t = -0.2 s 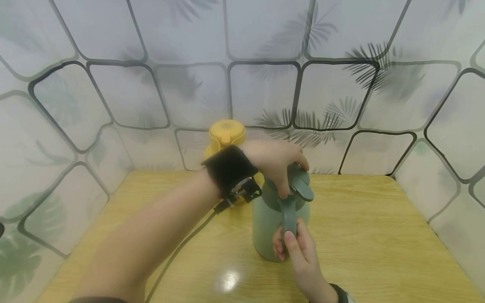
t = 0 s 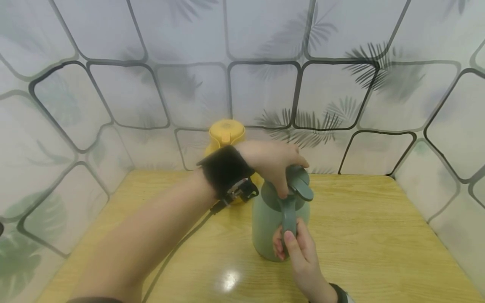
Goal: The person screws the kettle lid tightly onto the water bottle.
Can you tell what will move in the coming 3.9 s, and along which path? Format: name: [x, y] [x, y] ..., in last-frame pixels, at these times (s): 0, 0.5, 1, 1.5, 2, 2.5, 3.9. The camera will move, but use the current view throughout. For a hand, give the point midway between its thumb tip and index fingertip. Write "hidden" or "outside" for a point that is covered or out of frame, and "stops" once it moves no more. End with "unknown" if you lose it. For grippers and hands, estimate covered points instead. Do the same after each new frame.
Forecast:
left hand: [298, 182] [304, 184] [305, 188] [300, 188] [299, 187] [299, 188] [266, 184]

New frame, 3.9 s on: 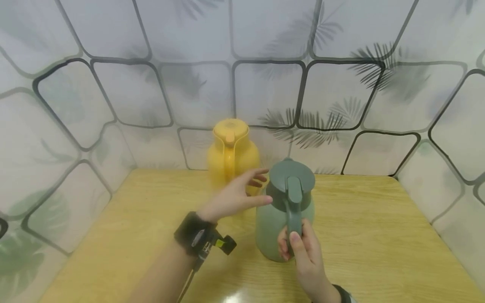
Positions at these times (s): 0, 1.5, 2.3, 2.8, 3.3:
green thermos kettle: [283, 220] [282, 219] [250, 216] [227, 220] hidden
gray-green kettle lid: [292, 178] [292, 178] [256, 174] [225, 180] hidden
left hand: [271, 184] [265, 207] [232, 206] [209, 212] unknown
right hand: [290, 232] [286, 230] [244, 237] [214, 243] unknown

